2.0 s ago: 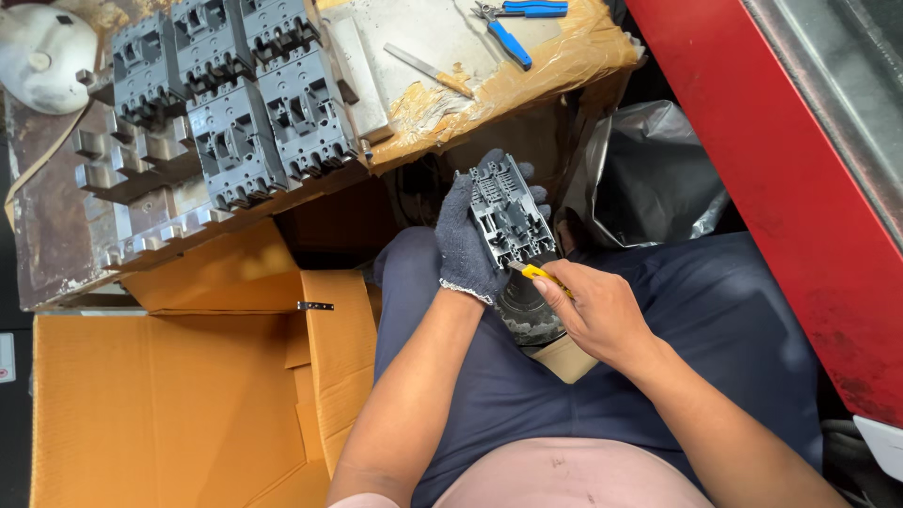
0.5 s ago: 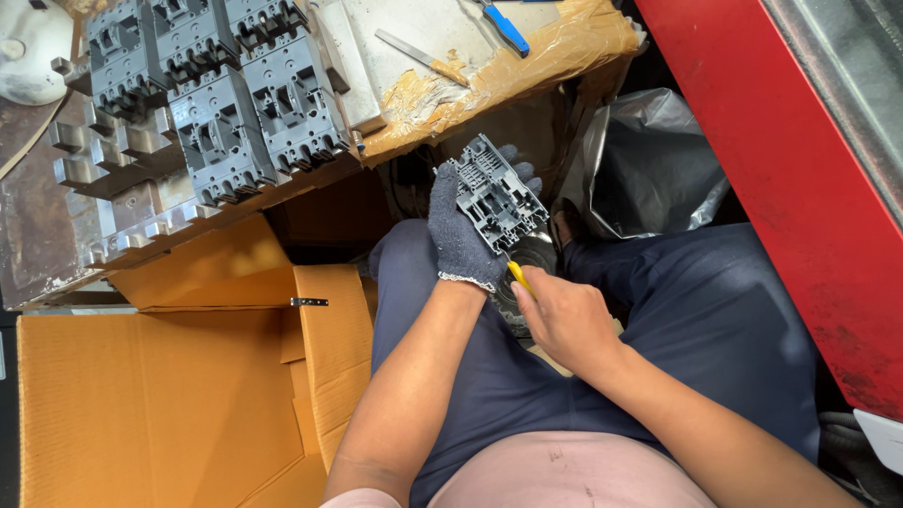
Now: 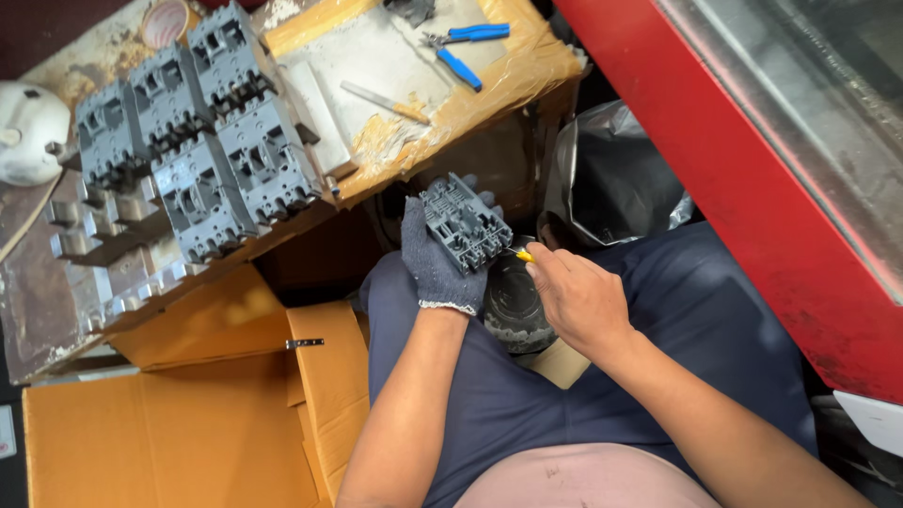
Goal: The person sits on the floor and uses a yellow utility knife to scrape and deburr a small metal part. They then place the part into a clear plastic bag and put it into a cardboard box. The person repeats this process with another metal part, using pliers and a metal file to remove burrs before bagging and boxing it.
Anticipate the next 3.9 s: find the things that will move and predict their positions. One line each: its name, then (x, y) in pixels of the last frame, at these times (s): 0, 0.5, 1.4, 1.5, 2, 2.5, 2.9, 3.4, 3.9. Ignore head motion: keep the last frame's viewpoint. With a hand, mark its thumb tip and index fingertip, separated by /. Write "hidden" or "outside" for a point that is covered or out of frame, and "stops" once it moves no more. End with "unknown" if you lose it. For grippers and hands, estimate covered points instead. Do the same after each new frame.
gray molded breaker housing: (464, 224) (467, 224) (486, 228) (493, 232) (514, 270) (482, 226) (504, 238) (513, 241) (511, 242)
yellow utility knife: (526, 255) (526, 250) (559, 255) (559, 254) (594, 239) (538, 279) (525, 260) stops
left hand: (409, 202)/(453, 175) (415, 202)/(448, 176) (435, 212)/(469, 164) (436, 213)/(475, 164) (461, 202)/(543, 217) (437, 209)/(491, 183) (482, 236)/(504, 185) (501, 248)/(513, 191) (497, 249)/(513, 190)
right hand: (531, 267)/(531, 250) (532, 261)/(532, 240) (526, 268)/(533, 242) (525, 272)/(536, 244) (558, 259)/(560, 219) (548, 291)/(535, 269) (527, 275)/(549, 284) stops

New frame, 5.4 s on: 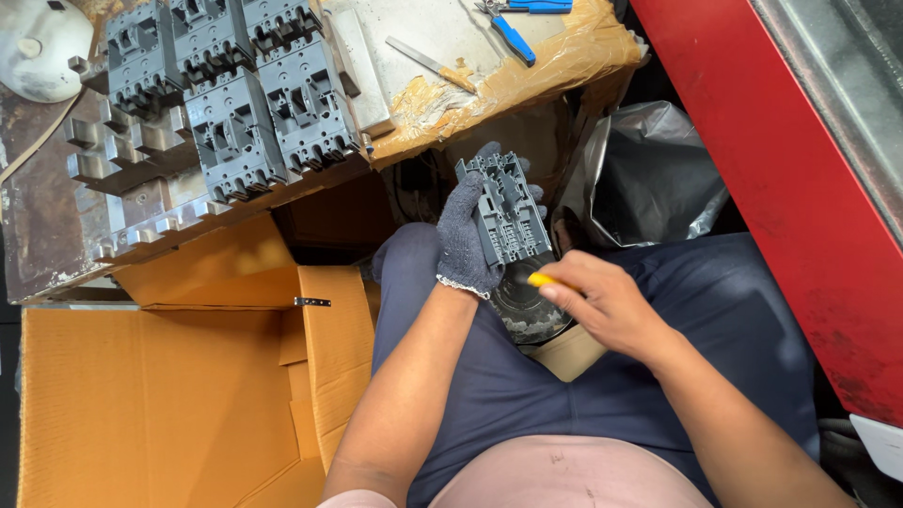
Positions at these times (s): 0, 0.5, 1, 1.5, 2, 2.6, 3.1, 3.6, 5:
gray molded breaker housing: (505, 209) (503, 210) (506, 202) (501, 205) (501, 205) (514, 210) (519, 207) (527, 214) (424, 304)
yellow utility knife: (542, 281) (556, 257) (590, 264) (551, 260) (545, 257) (580, 248) (603, 253) (576, 256) (593, 285)
left hand: (476, 176)/(497, 147) (469, 184)/(491, 148) (474, 184)/(481, 146) (470, 183)/(484, 145) (470, 184)/(482, 146) (478, 196)/(499, 141) (477, 192)/(512, 145) (489, 183)/(530, 184) (487, 253)/(492, 194)
right hand: (544, 292)/(536, 278) (561, 267)/(549, 242) (584, 236)/(560, 237) (552, 267)/(546, 248) (548, 264)/(545, 246) (550, 256)/(544, 241) (572, 263)/(573, 234) (555, 268)/(563, 233) (553, 290)/(550, 269)

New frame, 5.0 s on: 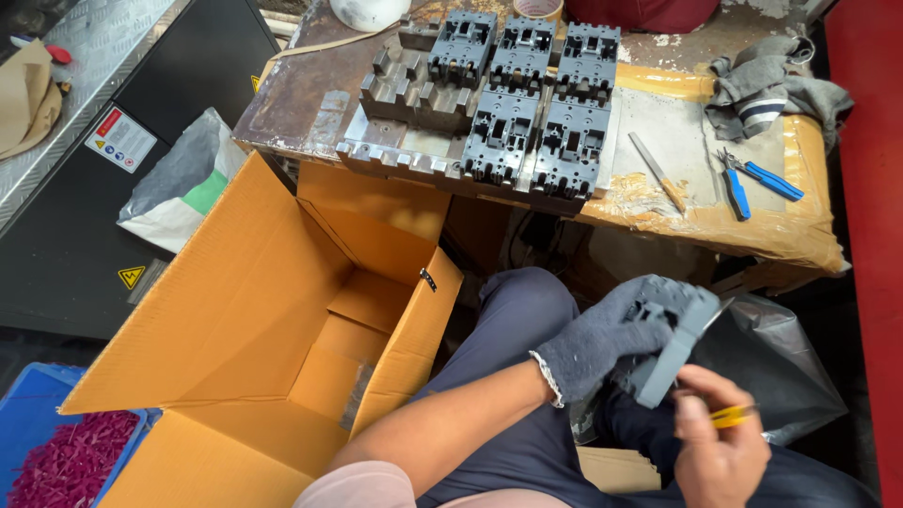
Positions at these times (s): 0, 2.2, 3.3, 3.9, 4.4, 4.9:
gray molded breaker housing: (669, 343) (420, 51) (456, 35) stops
gray molded breaker housing: (498, 137) (498, 137) (524, 125) (658, 417) (635, 434) (633, 454)
yellow utility knife: (727, 416) (644, 400) (681, 394) (746, 400) (715, 221) (692, 184)
left hand: (669, 334)/(680, 291) (459, 7)/(440, 14) (537, 118)/(490, 74) (650, 413)/(658, 385) (641, 422)/(646, 403) (647, 430)/(652, 414)
right hand: (681, 397)/(689, 379) (637, 413)/(640, 388) (681, 406)/(687, 385) (746, 411)/(749, 395) (757, 239)/(728, 227) (673, 298)/(677, 288)

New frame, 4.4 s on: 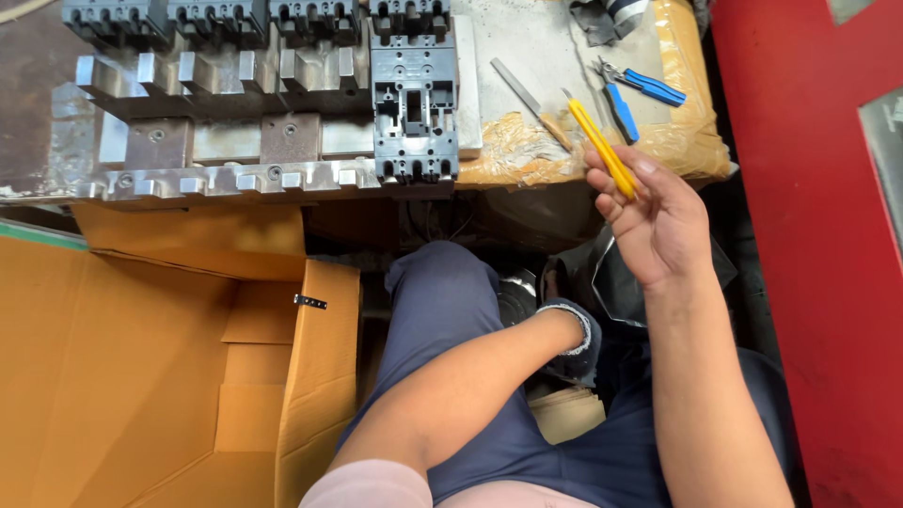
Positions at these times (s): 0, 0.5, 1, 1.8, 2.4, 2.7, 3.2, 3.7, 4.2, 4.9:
gray molded breaker housing: (571, 370) (585, 398) hidden hidden hidden (571, 350) (560, 217) (570, 280) (572, 278) (575, 293)
yellow utility knife: (601, 147) (573, 100) stops
small clear plastic bag: hidden hidden hidden hidden hidden (615, 241) (683, 306) (649, 319) (630, 293) (641, 329)
left hand: (574, 362)/(575, 337) (581, 366)/(582, 344) (582, 362)/(582, 340) (583, 361)/(581, 341) (579, 347)/(575, 329) (562, 324)/(557, 307) (584, 206)/(622, 220) (589, 303)/(618, 293) (603, 318)/(628, 283) (598, 320)/(627, 296)
right hand: (647, 165)/(616, 152) (578, 221)/(580, 207) (559, 214)/(561, 198) (552, 206)/(555, 190) (569, 193)/(569, 180) (629, 244)/(623, 243) (688, 306)/(672, 298) (638, 318)/(623, 310) (619, 305)/(605, 300) (619, 334)/(616, 334)

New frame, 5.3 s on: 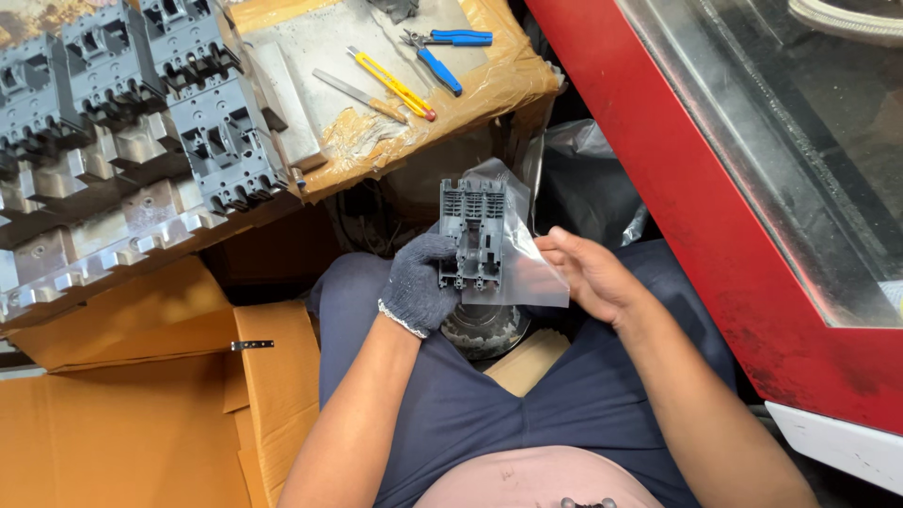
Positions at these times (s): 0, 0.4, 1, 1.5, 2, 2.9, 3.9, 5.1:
gray molded breaker housing: (471, 234) (485, 245) (483, 248) (520, 316) (515, 282) (497, 264) (522, 246) (509, 280)
small clear plastic bag: (522, 247) (531, 265) (552, 249) (562, 235) (529, 246) (502, 229) (528, 243) (512, 280)
left hand: (448, 244)/(471, 221) (470, 251)/(488, 227) (459, 257)/(487, 236) (504, 302)/(535, 285) (495, 274)/(514, 241) (492, 251)/(494, 239) (521, 283)/(509, 248) (482, 246)/(490, 220)
right hand: (557, 231)/(531, 244) (538, 246)/(530, 234) (568, 214)/(562, 243) (594, 205)/(579, 226) (561, 223)/(540, 237) (512, 251)/(525, 232) (557, 225)/(562, 236) (515, 277)/(481, 280)

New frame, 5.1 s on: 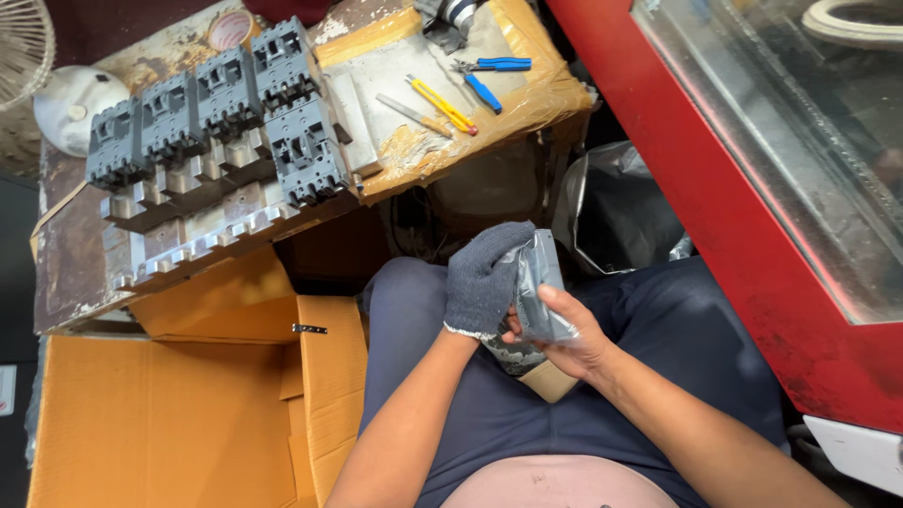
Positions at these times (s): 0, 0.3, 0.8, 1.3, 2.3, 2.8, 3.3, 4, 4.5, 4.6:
gray molded breaker housing: (538, 286) (544, 291) (522, 259) (194, 401) (357, 374) (355, 372) (367, 366) (330, 385) hidden hidden
small clear plastic bag: (540, 286) (544, 291) (524, 258) (195, 399) (357, 374) (355, 372) (367, 366) (330, 385) hidden hidden
left hand: (514, 255)/(522, 231) (542, 276)/(541, 235) (527, 280)/(511, 228) (237, 372)/(243, 381) (368, 363)/(373, 359) (344, 364)/(344, 364) (353, 360)/(353, 359) (258, 339)/(261, 341) (549, 306)/(532, 305) (576, 313)/(559, 312)
right hand: (544, 285)/(513, 290) (533, 290)/(549, 256) (528, 331)/(550, 253) (562, 260)/(555, 254) (565, 282)/(573, 268) (554, 275)/(561, 262) (548, 273)/(556, 260) (586, 247)/(586, 241) (600, 242)/(601, 232) (606, 240)/(606, 232)

